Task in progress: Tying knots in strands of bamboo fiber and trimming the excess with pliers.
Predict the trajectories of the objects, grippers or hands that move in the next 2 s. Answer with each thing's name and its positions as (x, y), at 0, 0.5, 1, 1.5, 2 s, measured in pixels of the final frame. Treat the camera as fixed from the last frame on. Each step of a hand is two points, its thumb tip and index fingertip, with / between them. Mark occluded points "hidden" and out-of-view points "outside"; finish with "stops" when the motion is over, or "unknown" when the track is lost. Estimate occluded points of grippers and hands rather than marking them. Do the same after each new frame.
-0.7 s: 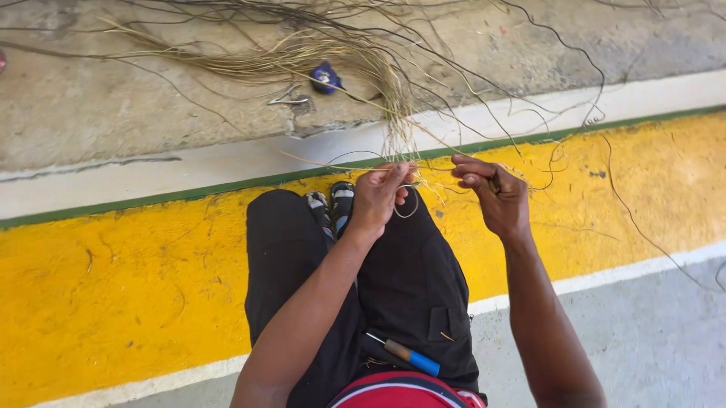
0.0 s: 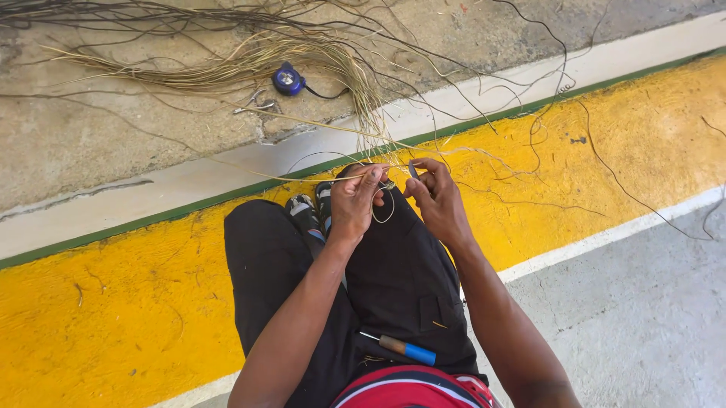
knotted bamboo fiber strand: (383, 185) (386, 192) (350, 206) (371, 215) (334, 268)
small dark metal cutting tool: (413, 171) (413, 167) (438, 197) (412, 201) (521, 134)
left hand: (376, 171)/(386, 168) (381, 182)/(388, 174) (339, 164)/(351, 174) (364, 191)/(377, 199) (347, 285)/(349, 272)
right hand: (411, 181)/(416, 162) (412, 178)/(415, 166) (440, 196)/(439, 187) (388, 193)/(384, 190) (526, 106)/(516, 127)

